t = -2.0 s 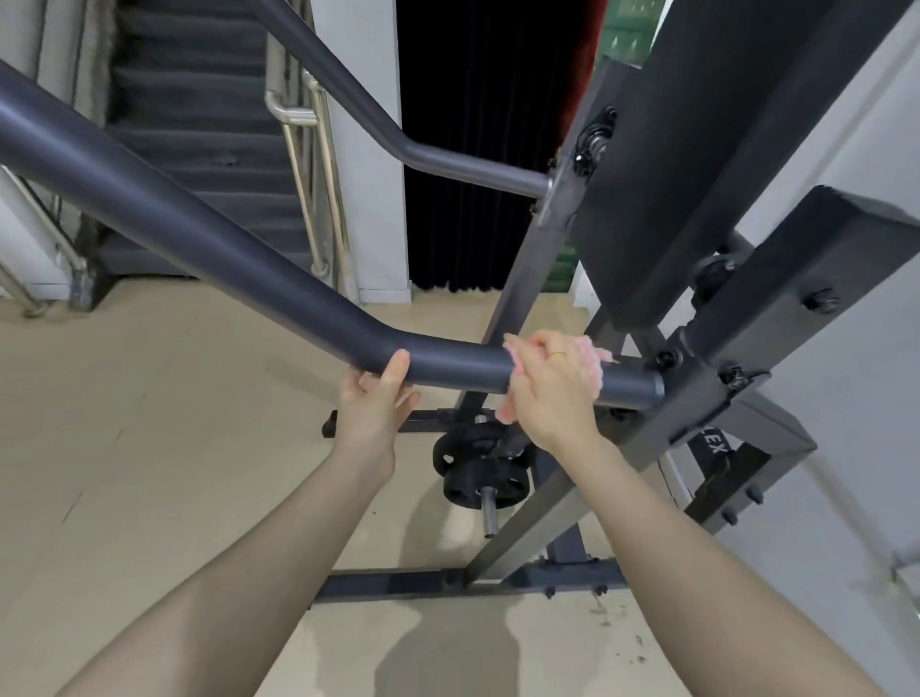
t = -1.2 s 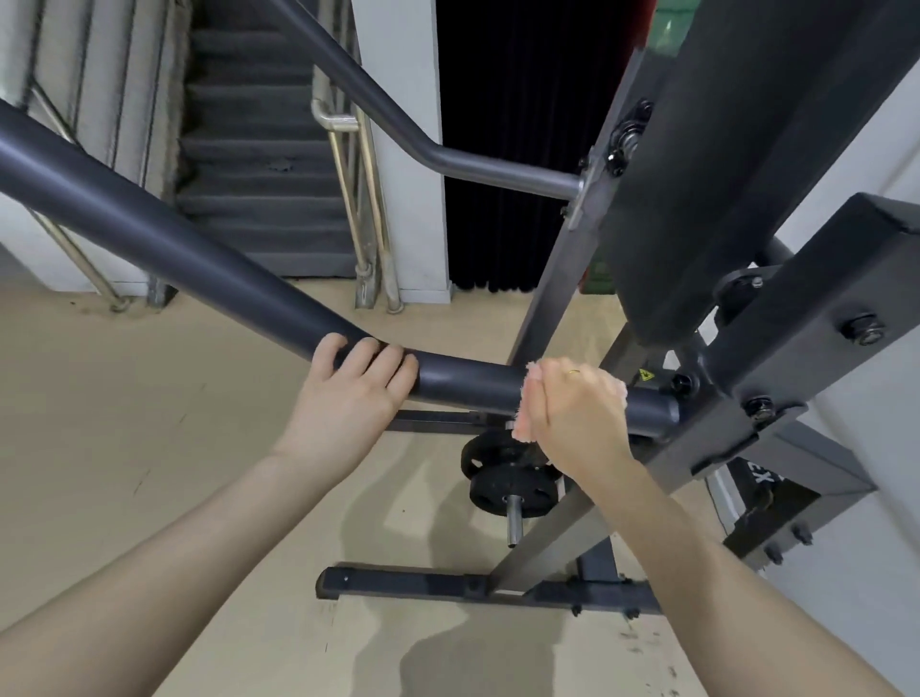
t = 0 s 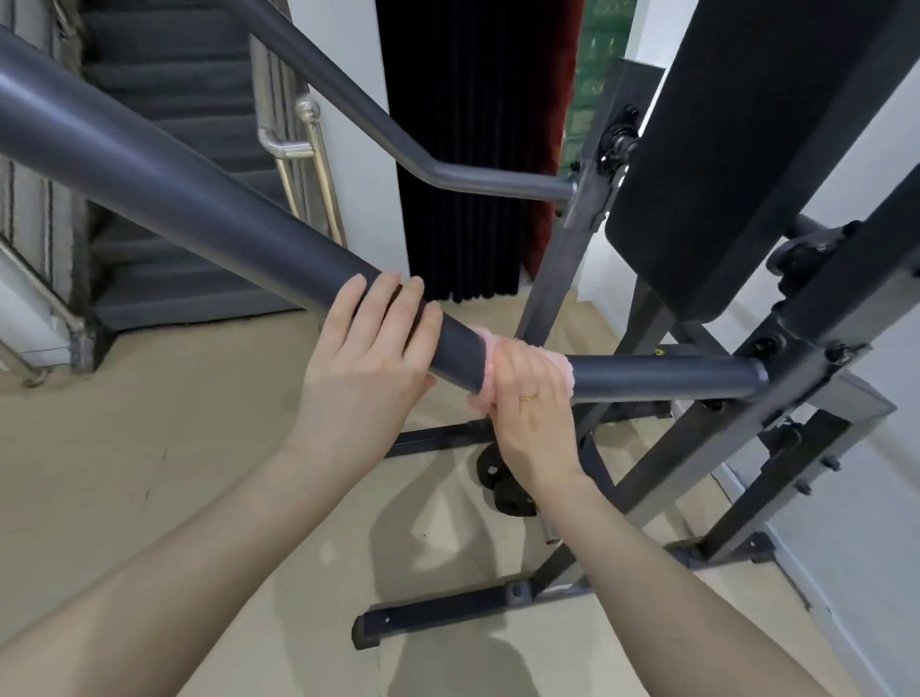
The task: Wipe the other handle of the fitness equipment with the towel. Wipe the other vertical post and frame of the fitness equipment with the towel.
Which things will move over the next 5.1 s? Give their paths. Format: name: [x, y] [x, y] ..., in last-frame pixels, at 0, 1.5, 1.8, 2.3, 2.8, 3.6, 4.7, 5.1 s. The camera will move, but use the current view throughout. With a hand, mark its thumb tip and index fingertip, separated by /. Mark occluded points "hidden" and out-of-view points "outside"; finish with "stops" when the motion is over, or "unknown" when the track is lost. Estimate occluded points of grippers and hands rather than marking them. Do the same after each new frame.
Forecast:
pink and white towel: [520, 365] [849, 310] [847, 321] [841, 312] [915, 258] outside outside outside
left hand: [399, 337]/[409, 300] [723, 381]/[716, 332] [704, 416]/[712, 371] [717, 383]/[718, 355] [751, 348]/[752, 310] [882, 272]/[873, 205] [872, 274]/[893, 207] [862, 274]/[914, 215]
right hand: [506, 390]/[505, 343] [859, 267]/[846, 245] [776, 381]/[775, 319] [774, 343]/[765, 327] [854, 296]/[819, 267] outside [911, 293]/outside [918, 269]/[907, 248]

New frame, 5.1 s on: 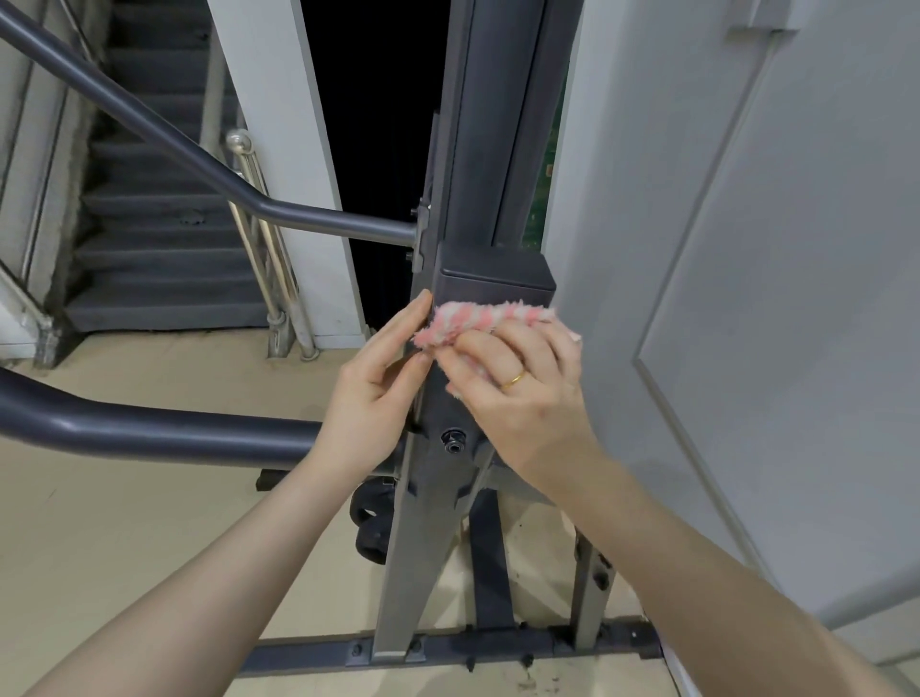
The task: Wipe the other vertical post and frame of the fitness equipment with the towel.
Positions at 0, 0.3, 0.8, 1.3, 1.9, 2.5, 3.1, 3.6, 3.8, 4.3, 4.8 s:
pink and white towel: [486, 320] [495, 327] [490, 405] [450, 368] [462, 391] [502, 415] [510, 414] [443, 430] [451, 423] [439, 468] [456, 475]
left hand: [426, 355]/[430, 297] [426, 356]/[430, 294] [424, 398]/[422, 323] [393, 403]/[429, 340] [405, 388]/[419, 336] [425, 419]/[419, 341] [414, 412]/[423, 338] [390, 405]/[413, 347] [383, 404]/[412, 363] [352, 458]/[395, 424] [353, 504]/[388, 450]
right hand: [457, 356]/[443, 332] [466, 362]/[448, 335] [439, 456]/[448, 445] [463, 382]/[446, 355] [432, 419]/[427, 401] [507, 425]/[491, 410] [512, 433]/[522, 381] [432, 461]/[416, 428] [459, 456]/[431, 425] [421, 506]/[421, 460] [424, 501]/[434, 455]

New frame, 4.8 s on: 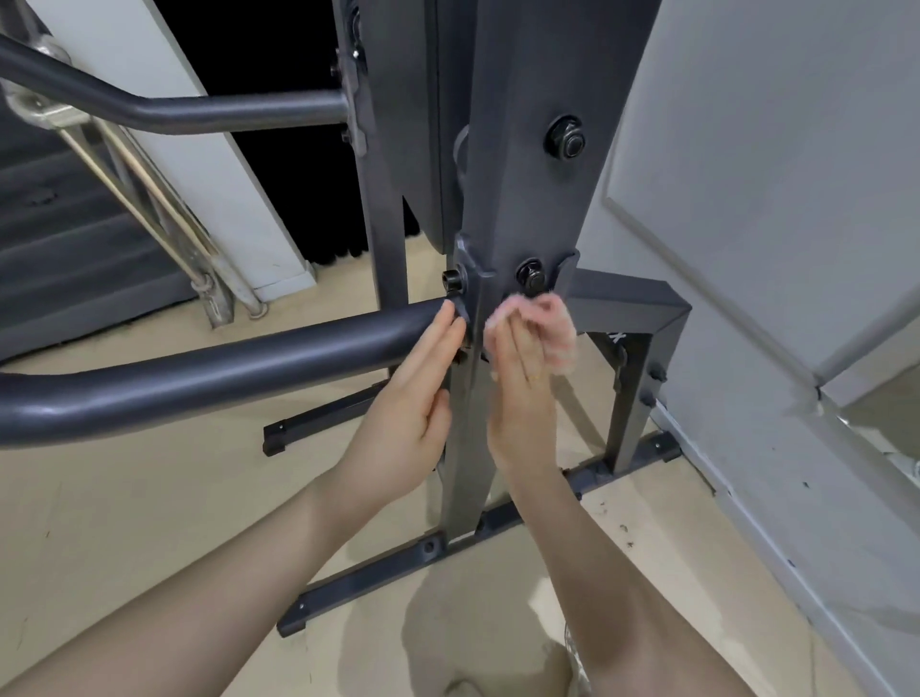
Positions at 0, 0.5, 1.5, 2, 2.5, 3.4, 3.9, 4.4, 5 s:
pink and white towel: [532, 323] [493, 331] [506, 282] [609, 222] [583, 268] [528, 284] [498, 393] [546, 366] [485, 414]
left hand: [440, 386]/[462, 312] [406, 360]/[420, 287] [404, 366]/[408, 319] [478, 312]/[453, 240] [468, 319]/[451, 249] [417, 346]/[444, 284] [430, 456]/[442, 395] [430, 460]/[432, 403] [448, 459]/[454, 395]
right hand: [506, 362]/[499, 313] [482, 364]/[456, 360] [491, 306]/[453, 291] [616, 236]/[596, 218] [572, 277]/[576, 236] [556, 326]/[547, 265] [515, 422]/[493, 381] [567, 336]/[564, 335] [490, 427]/[468, 413]

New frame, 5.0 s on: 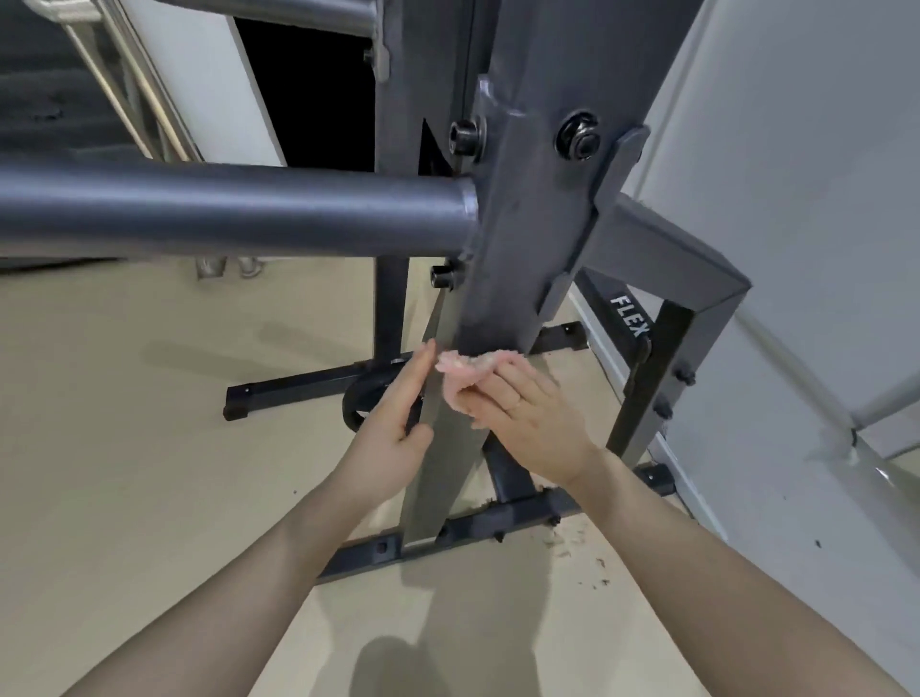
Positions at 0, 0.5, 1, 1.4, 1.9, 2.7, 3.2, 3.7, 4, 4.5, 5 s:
pink and white towel: [474, 374] [442, 357] [441, 354] [421, 386] [418, 423] [425, 422] [408, 464] [397, 517] [402, 504] [400, 521] [426, 412]
left hand: [419, 425]/[439, 342] [448, 425]/[439, 371] [447, 419]/[432, 369] [436, 450]/[422, 409] [426, 478]/[419, 446] [416, 507]/[419, 470] [361, 511]/[377, 493] [345, 540]/[360, 527] [348, 541]/[362, 526] [355, 544]/[367, 529] [395, 446]/[402, 417]
right hand: [478, 393]/[453, 368] [437, 391]/[429, 361] [432, 358]/[435, 325] [413, 415]/[418, 381] [420, 450]/[417, 424] [435, 444]/[423, 421] [416, 495]/[406, 466] [406, 538]/[386, 521] [410, 536]/[390, 517] [411, 542]/[392, 527] [437, 428]/[417, 398]

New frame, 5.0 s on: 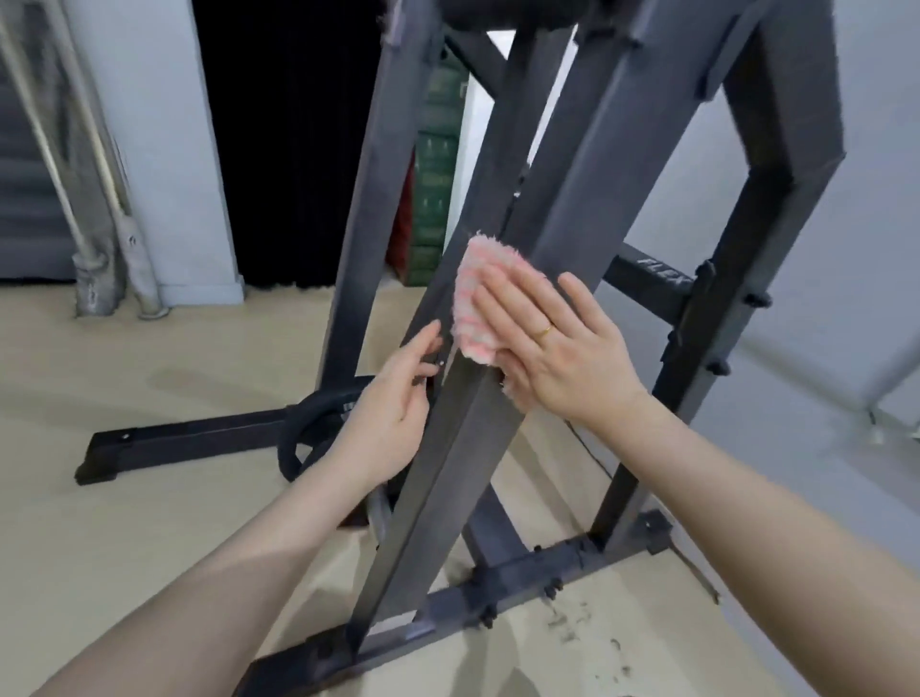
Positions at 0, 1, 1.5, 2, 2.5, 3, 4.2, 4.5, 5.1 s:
pink and white towel: [489, 302] [646, 107] [605, 264] [567, 323] [573, 285] [542, 340] [476, 471] [491, 442] [501, 414]
left hand: [420, 383]/[446, 321] [536, 299]/[538, 191] [520, 325]/[539, 234] [488, 372]/[504, 286] [476, 381]/[501, 289] [463, 435]/[468, 347] [439, 467]/[447, 408] [441, 470]/[429, 417] [442, 475]/[429, 422]
right hand: [500, 331]/[482, 274] [611, 152]/[665, 81] [647, 186]/[602, 218] [541, 309]/[569, 281] [570, 283]/[615, 247] [517, 342]/[580, 301] [431, 514]/[480, 438] [454, 481]/[491, 419] [476, 447]/[501, 397]

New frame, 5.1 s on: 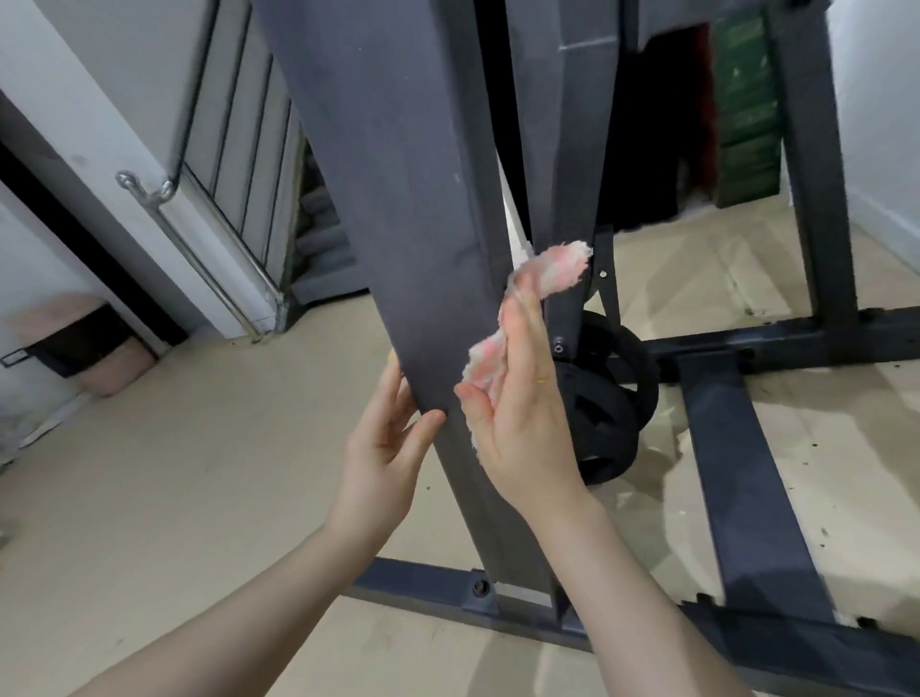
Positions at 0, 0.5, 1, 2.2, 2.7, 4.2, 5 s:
pink and white towel: [515, 319] [524, 403] [546, 574] [548, 513] [542, 553] [478, 465] [526, 465]
left hand: [439, 406]/[415, 332] [465, 471]/[454, 419] [479, 546]/[491, 494] [472, 582]/[497, 514] [452, 547]/[477, 468] [477, 472]/[494, 477] [476, 503]/[509, 488]
right hand: [466, 369]/[501, 288] [487, 430]/[525, 363] [532, 588]/[547, 528] [549, 562]/[536, 471] [546, 575]/[521, 569] [461, 465]/[462, 463] [494, 480]/[505, 504]

